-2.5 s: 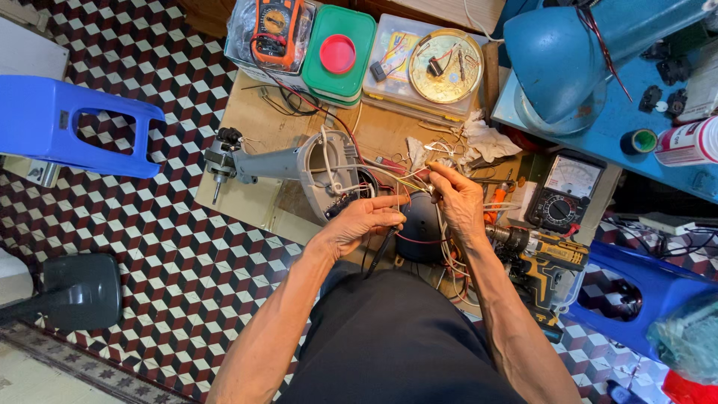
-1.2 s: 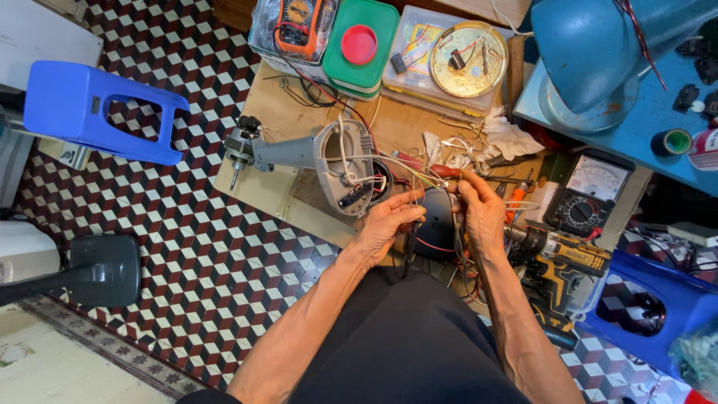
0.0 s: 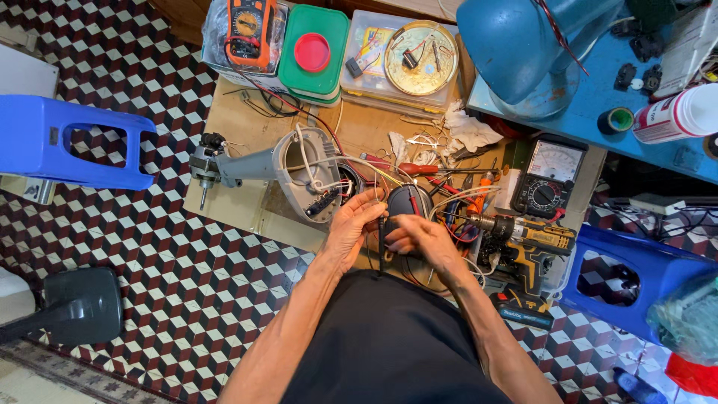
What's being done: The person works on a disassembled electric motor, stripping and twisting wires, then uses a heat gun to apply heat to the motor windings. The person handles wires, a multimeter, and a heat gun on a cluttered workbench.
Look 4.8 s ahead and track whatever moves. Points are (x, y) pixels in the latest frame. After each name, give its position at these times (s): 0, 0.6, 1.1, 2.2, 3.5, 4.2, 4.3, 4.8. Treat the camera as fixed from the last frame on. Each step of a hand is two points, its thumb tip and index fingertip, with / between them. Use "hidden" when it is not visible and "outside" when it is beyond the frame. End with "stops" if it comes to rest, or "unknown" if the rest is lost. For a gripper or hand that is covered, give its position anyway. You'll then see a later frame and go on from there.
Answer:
left hand: (380, 207)/(379, 192) (388, 203)/(388, 184) (389, 203)/(387, 183) (387, 200)/(389, 182) (388, 202)/(390, 182) (391, 203)/(397, 182) stops
right hand: (403, 218)/(393, 217) (416, 193)/(418, 179) (416, 200)/(414, 183) (408, 198)/(408, 188) (413, 191)/(406, 183) stops

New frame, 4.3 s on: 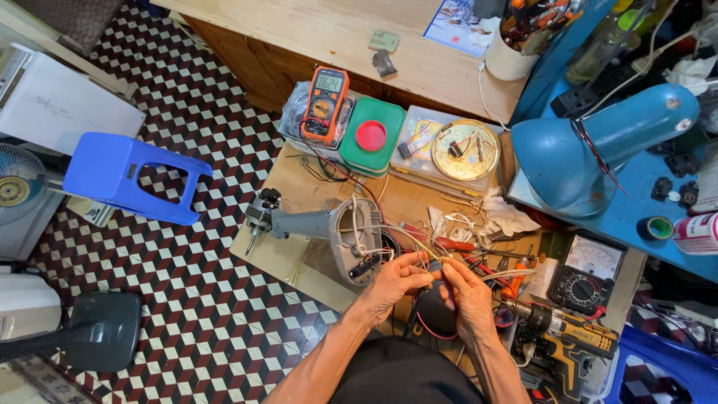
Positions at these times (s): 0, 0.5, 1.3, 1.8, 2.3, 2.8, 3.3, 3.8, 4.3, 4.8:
red multimeter probe: (447, 287) (446, 290) (452, 288) (448, 280) (439, 274) stops
right hand: (449, 269)/(443, 260) (449, 266)/(443, 257) (452, 269)/(445, 260) (448, 274)/(446, 261) (450, 276)/(445, 272) (445, 271)/(441, 266) (448, 274)/(441, 272) (444, 276)/(439, 272) stops

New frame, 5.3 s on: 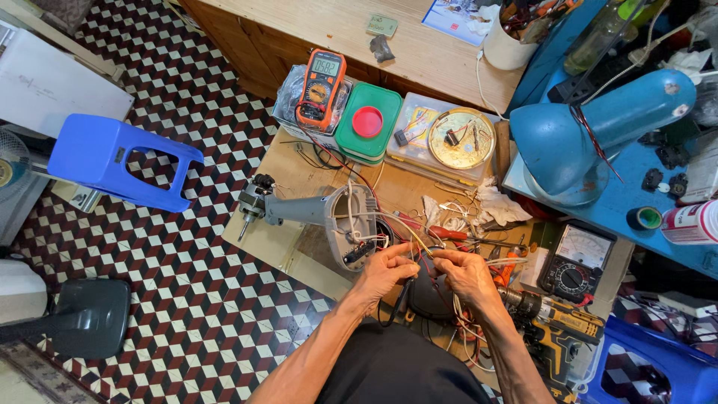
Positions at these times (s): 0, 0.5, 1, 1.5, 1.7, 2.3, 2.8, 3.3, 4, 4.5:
black multimeter probe: (401, 299) (395, 299) (403, 300) (399, 302) (396, 304) (392, 304) (397, 304) (386, 297) (410, 295) (385, 306)
red multimeter probe: (432, 269) (445, 264) (439, 281) (430, 278) (430, 281) (433, 279) (430, 264) (438, 242) (411, 224) hidden
left hand: (415, 268)/(412, 244) (408, 275)/(406, 252) (421, 271)/(425, 251) (418, 277)/(425, 253) (418, 278)/(425, 254) (413, 281)/(420, 255) (416, 280)/(420, 250) (399, 272)/(396, 257) (411, 269)/(406, 260) (417, 232)/(435, 217)
right hand: (438, 260)/(431, 254) (444, 256)/(438, 250) (443, 279)/(439, 267) (429, 275)/(419, 271) (431, 279)/(422, 271) (435, 273)/(425, 269) (421, 266)/(423, 252) (442, 248)/(440, 231) (419, 242)/(416, 232) (428, 234)/(427, 230)

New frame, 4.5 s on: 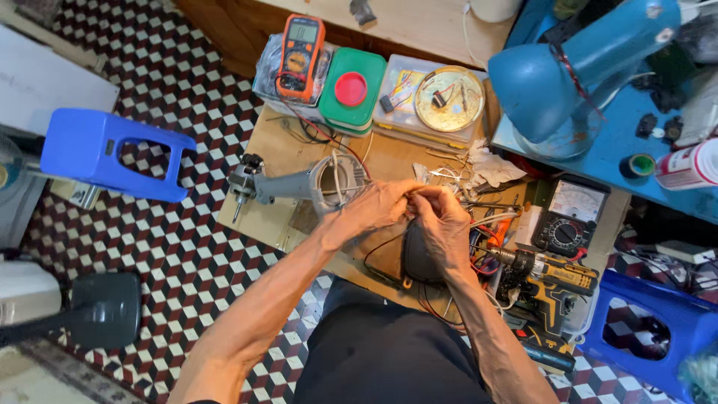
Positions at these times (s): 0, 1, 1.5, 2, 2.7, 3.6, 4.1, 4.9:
bundle of thin fan wires in a white sleeve: (409, 193) (406, 185) (412, 190) (401, 183) (394, 182) (357, 140) (363, 143) (368, 146)
left hand: (407, 198)/(425, 181) (408, 172)/(411, 180) (406, 198)/(409, 205) (402, 176)/(415, 168) (395, 189)/(401, 185) (359, 137)/(363, 141) (371, 142)/(376, 145) (375, 148)/(378, 151)
right hand: (417, 199)/(417, 196) (418, 207)/(417, 208) (420, 198)/(425, 198) (410, 199)/(412, 202) (417, 198)/(419, 197) (414, 255)/(422, 242) (439, 285)/(435, 286) (424, 271)/(446, 258)

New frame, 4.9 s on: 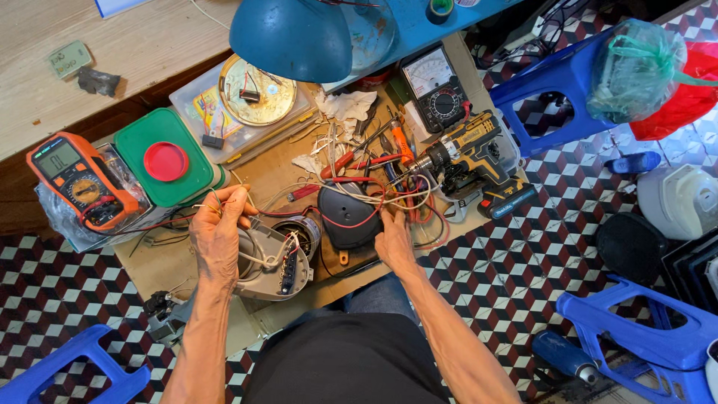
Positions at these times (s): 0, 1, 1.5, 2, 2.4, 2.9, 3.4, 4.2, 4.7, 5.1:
bundle of thin fan wires in a white sleeve: (233, 198) (242, 196) (248, 197) (250, 197) (249, 199) (259, 199) (267, 186) (259, 187) (261, 189) (257, 192)
pliers with yellow and black handles: (404, 193) (404, 193) (404, 193) (404, 193) (402, 194) (413, 191) (508, 240) (298, 193) stops
left hand: (240, 193)/(246, 191) (252, 195)/(257, 191) (263, 197)/(267, 193) (265, 197)/(270, 193) (264, 198)/(268, 195) (270, 193)/(276, 194) (268, 183)/(278, 181) (259, 182)/(267, 178) (263, 187)/(270, 183) (260, 188)/(266, 182)
right hand: (384, 230)/(388, 204) (403, 212)/(406, 211) (397, 200)/(406, 192) (435, 201)/(443, 202) (387, 209)/(395, 203) (419, 204)/(428, 201) (511, 257)/(494, 220) (321, 207)/(304, 176) stops

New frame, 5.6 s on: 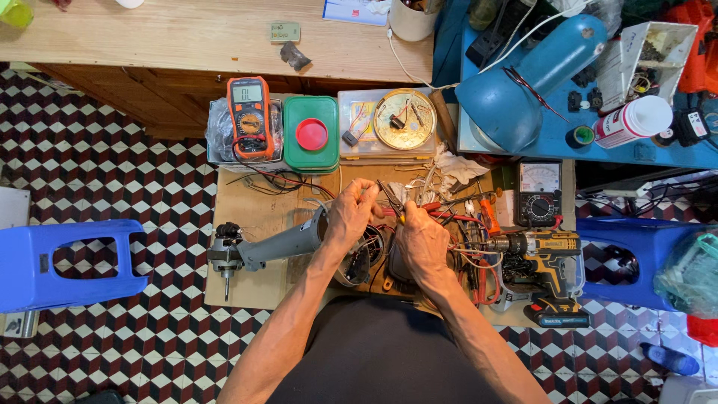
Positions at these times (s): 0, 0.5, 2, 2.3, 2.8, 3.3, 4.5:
bundle of thin fan wires in a white sleeve: (368, 191) (369, 189) (402, 213) stops
pliers with yellow and black handles: (398, 208) (466, 191) (445, 200) stops
left hand: (375, 190)/(377, 194) (375, 190)/(381, 192) (401, 210)/(397, 219) (396, 215)/(395, 213) (394, 217)/(399, 215) (401, 214)/(402, 214) (395, 212)/(397, 215)
right hand: (408, 216)/(411, 215) (457, 197)/(462, 216) (410, 220)/(406, 218) (409, 217)/(408, 213) (422, 215)/(414, 220) (422, 210)/(414, 212) (427, 212)/(425, 213)

